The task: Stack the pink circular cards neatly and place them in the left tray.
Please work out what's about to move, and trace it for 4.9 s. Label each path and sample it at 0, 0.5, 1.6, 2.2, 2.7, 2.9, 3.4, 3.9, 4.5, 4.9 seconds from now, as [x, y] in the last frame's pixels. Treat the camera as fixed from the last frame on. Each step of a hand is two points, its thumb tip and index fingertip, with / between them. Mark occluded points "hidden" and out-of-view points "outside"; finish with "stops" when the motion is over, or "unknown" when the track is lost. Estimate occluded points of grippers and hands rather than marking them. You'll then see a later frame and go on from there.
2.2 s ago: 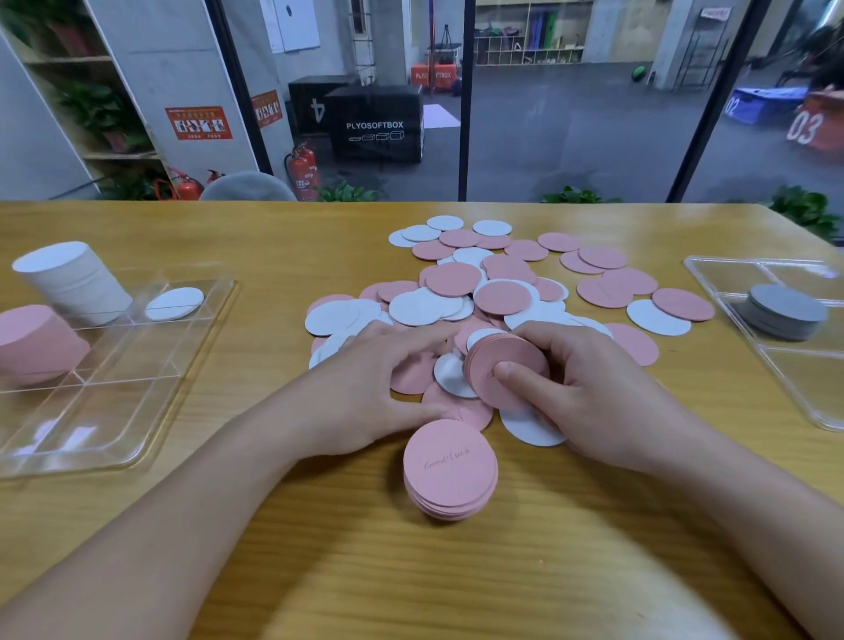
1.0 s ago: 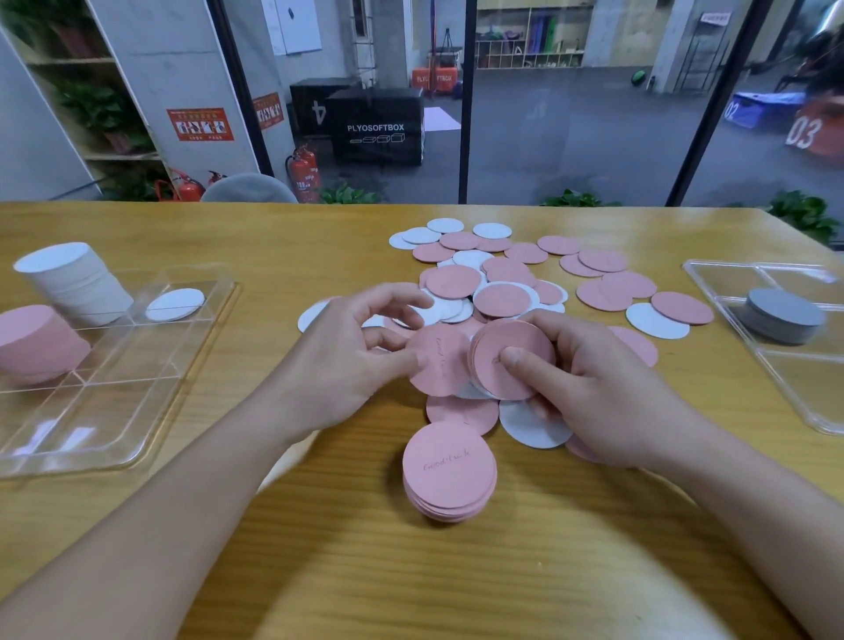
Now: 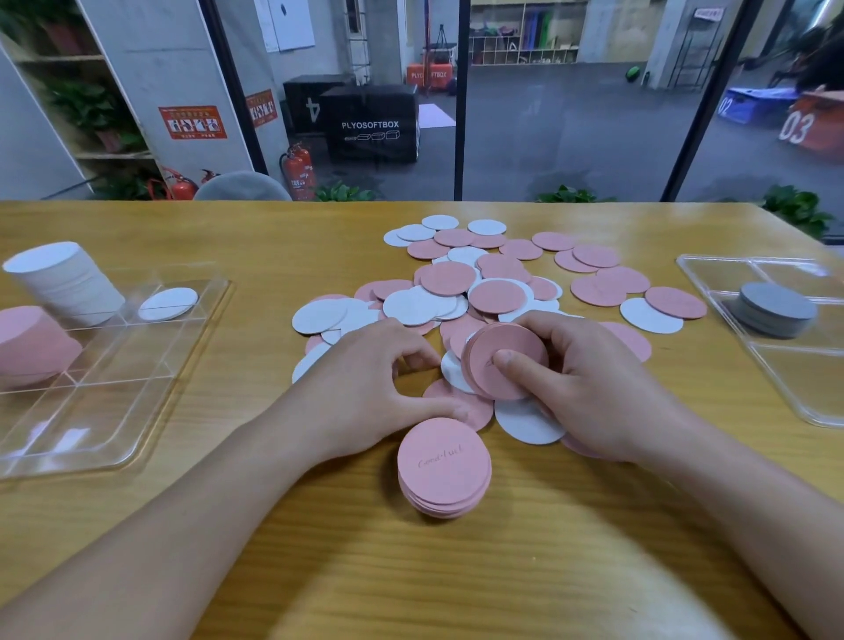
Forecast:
small bunch of pink circular cards: [505, 362] [505, 363] [521, 342] [528, 349] [525, 354] [525, 353] [513, 346] [521, 346] [517, 354] [517, 355]
pink circular card: hidden hidden hidden [454, 378] [428, 332] [432, 340] [470, 349] hidden hidden hidden
pink circular card: hidden hidden hidden hidden hidden hidden hidden [462, 338] [430, 356] [427, 330]
left hand: [466, 416]/[440, 377] [453, 410]/[440, 378] [450, 328]/[460, 327] [476, 369]/[460, 338] [408, 299]/[415, 315] [435, 315]/[419, 326] [453, 343]/[462, 318] [426, 342]/[478, 337] [448, 369]/[441, 337] [411, 319]/[420, 311]
right hand: [507, 355]/[518, 368] [507, 355]/[521, 373] [522, 336]/[532, 356] [529, 340]/[547, 364] [524, 343]/[535, 366] [528, 343]/[544, 368] [517, 338]/[525, 355] [520, 338]/[535, 357] [516, 345]/[527, 360] [516, 345]/[531, 363]

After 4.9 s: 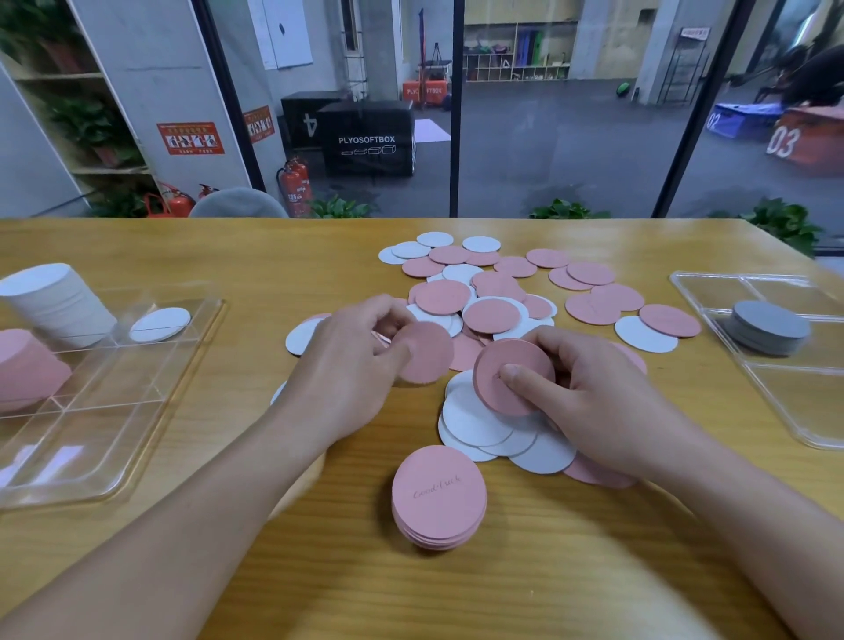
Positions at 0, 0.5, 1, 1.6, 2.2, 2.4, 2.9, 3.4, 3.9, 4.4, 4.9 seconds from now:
small bunch of pink circular cards: [513, 377] [514, 363] [513, 368] [510, 373] [512, 370] [513, 368] [495, 381] [503, 383] [504, 383] [498, 381] [484, 381]
pink circular card: [422, 352] [461, 363] hidden hidden hidden hidden hidden hidden hidden hidden hidden
pink circular card: [442, 297] [442, 297] [442, 297] [449, 293] [402, 349] [402, 347] [456, 378] hidden hidden hidden hidden
pink circular card: [463, 352] [463, 352] [463, 352] [463, 352] [463, 352] [463, 352] [445, 365] [430, 375] [418, 367] hidden hidden
left hand: [406, 341]/[414, 333] [438, 361]/[440, 325] [430, 312]/[447, 310] [453, 301]/[447, 267] [408, 338]/[389, 356] [400, 332]/[388, 357] [436, 373]/[478, 363] [446, 395]/[439, 359] [425, 371]/[419, 347] [467, 368]/[473, 376] [455, 403]/[450, 401]
right hand: [511, 368]/[527, 386] [516, 355]/[533, 373] [513, 360]/[534, 384] [513, 365]/[524, 381] [512, 361]/[527, 381] [513, 360]/[528, 383] [502, 376]/[497, 380] [505, 377]/[511, 387] [505, 376]/[511, 385] [500, 380]/[496, 383] [480, 406]/[499, 396]

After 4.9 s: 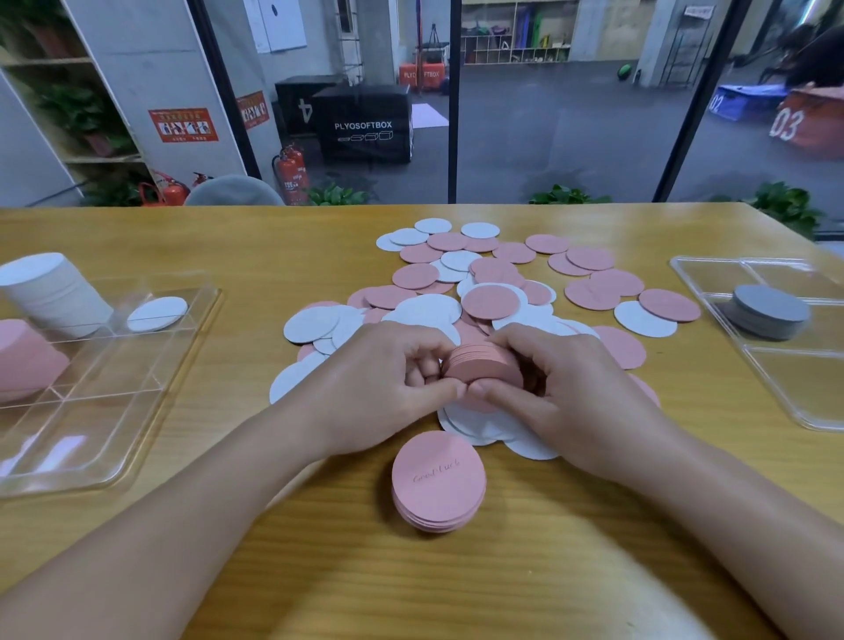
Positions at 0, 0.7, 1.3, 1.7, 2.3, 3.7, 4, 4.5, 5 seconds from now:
small bunch of pink circular cards: [483, 367] [447, 458] hidden hidden hidden hidden hidden hidden hidden
pink circular card: [491, 302] [491, 302] [491, 302] [488, 301] hidden [499, 353] [504, 360] [498, 367] [501, 355]
pink circular card: hidden hidden hidden hidden [400, 320] [458, 352] hidden hidden hidden
pink circular card: hidden hidden hidden hidden hidden hidden hidden [390, 313] [407, 332]
left hand: [454, 389]/[449, 388] [399, 433]/[410, 457] [396, 339]/[399, 364] [424, 316]/[428, 315] [397, 311]/[403, 305] [437, 341]/[442, 321] [403, 314]/[412, 313] [409, 321]/[396, 304] [399, 307]/[391, 323]
right hand: [479, 392]/[497, 382] [469, 432]/[476, 447] [483, 378]/[490, 397] [478, 327]/[500, 321] [492, 289]/[503, 318] [495, 345]/[496, 330] [499, 356]/[517, 374] [490, 360]/[512, 377] [500, 348]/[515, 369]

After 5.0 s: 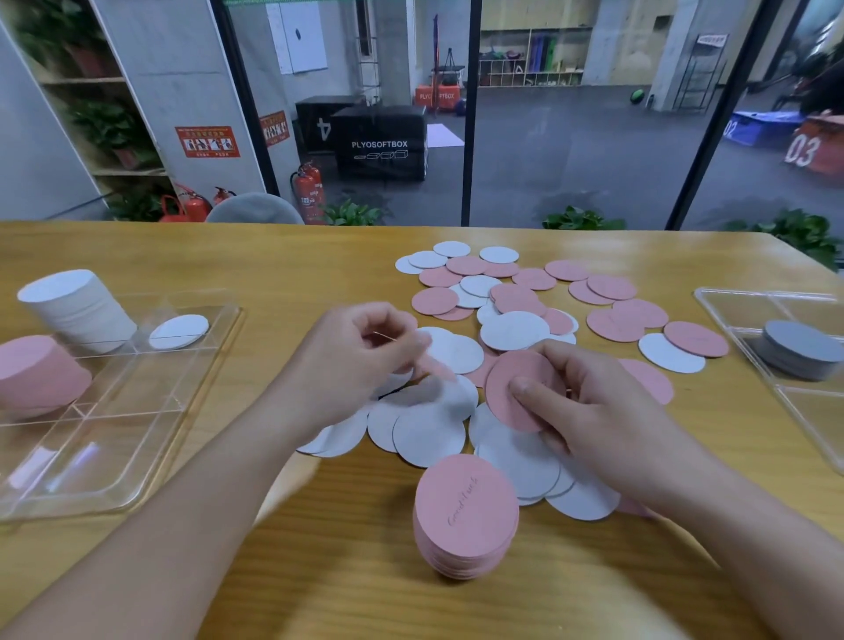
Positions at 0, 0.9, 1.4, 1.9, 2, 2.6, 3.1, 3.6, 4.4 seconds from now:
pink circular card: [525, 389] [513, 405] [509, 407] [516, 390] [517, 386] [508, 397] [501, 408] [500, 409] [516, 387]
pink circular card: hidden [397, 329] [399, 322] [417, 352] [435, 369] hidden hidden hidden hidden
pink circular card: hidden hidden hidden hidden hidden hidden [403, 368] [423, 370] [455, 391]
left hand: [423, 337]/[414, 353] [387, 316]/[384, 310] [394, 312]/[392, 293] [402, 318]/[402, 347] [422, 362]/[418, 356] [420, 365]/[441, 346] [428, 374]/[395, 385] [427, 379]/[424, 313] [441, 383]/[442, 360]
right hand: [525, 382]/[540, 404] [509, 399]/[530, 415] [504, 404]/[528, 421] [514, 386]/[530, 405] [518, 378]/[528, 397] [509, 390]/[524, 409] [503, 400]/[523, 419] [504, 400]/[514, 414] [520, 376]/[535, 403]

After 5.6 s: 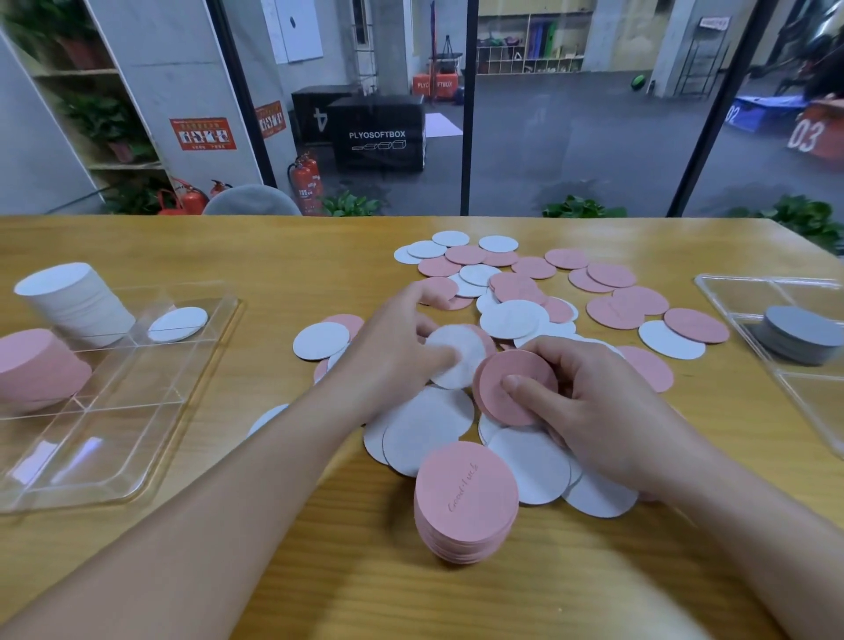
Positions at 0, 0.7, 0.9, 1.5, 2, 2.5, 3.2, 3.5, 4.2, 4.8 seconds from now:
thick stack of pink circular cards: [466, 501] [466, 501] [466, 501] [466, 501] [466, 501] [466, 501] [466, 501] [464, 498] [480, 506] [471, 548]
pink circular card: [514, 387] [515, 388] [514, 388] [514, 387] [519, 369] [498, 390] [468, 460] hidden hidden hidden
pink circular card: [477, 342] [420, 311] [411, 321] [396, 306] [460, 364] hidden hidden hidden hidden hidden
white circular card: [454, 356] [408, 355] [416, 354] stops
left hand: [454, 353]/[449, 312] [410, 334]/[412, 318] [393, 303]/[394, 311] [360, 295]/[372, 295] [434, 355]/[439, 334] [461, 390]/[461, 392] [435, 436]/[428, 454] [456, 471]/[416, 528] [449, 496]/[436, 541] [452, 593]/[432, 437]
right hand: [517, 379]/[525, 392] [513, 379]/[534, 399] [512, 381]/[534, 399] [513, 379]/[531, 397] [521, 361]/[528, 378] [495, 401]/[506, 398] [494, 434]/[486, 433] [486, 460]/[502, 479] [495, 505]/[549, 562] [494, 627]/[519, 558]

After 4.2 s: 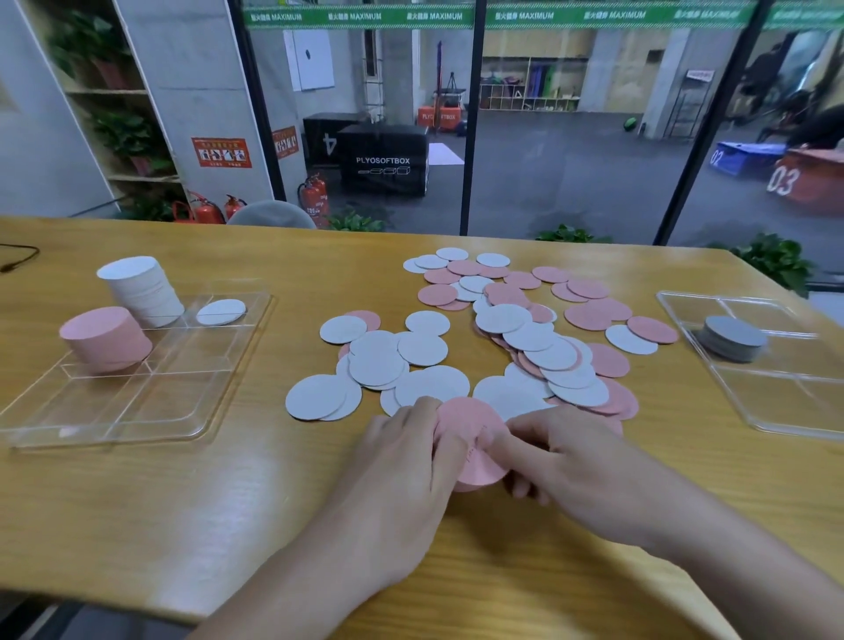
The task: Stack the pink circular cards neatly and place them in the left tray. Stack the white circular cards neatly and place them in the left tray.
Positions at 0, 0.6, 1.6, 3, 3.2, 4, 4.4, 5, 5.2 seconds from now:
thick stack of pink circular cards: [472, 445] [465, 469] [433, 479] [82, 394] [81, 396] [75, 403] stops
white circular card: [442, 384] [442, 384] [442, 384] [442, 384] [442, 384] [442, 384] [453, 375] stops
white circular card: [505, 396] [505, 396] [505, 396] [505, 396] [505, 396] [506, 393] [507, 391] [503, 379] [500, 376]
left hand: [450, 426]/[440, 456] [451, 489]/[440, 379] [410, 492]/[426, 448] outside/[4, 386] outside/[13, 364] [429, 416]/[425, 383] [468, 364]/[460, 344] [463, 379]/[457, 351] [461, 368]/[461, 349]
right hand: [484, 431]/[522, 481] [481, 510]/[500, 470] [441, 510]/[444, 460] [45, 354]/[99, 379] [117, 368]/[144, 388] [489, 421]/[490, 413] [505, 396]/[492, 376] [500, 404]/[517, 366] [500, 383]/[515, 360]

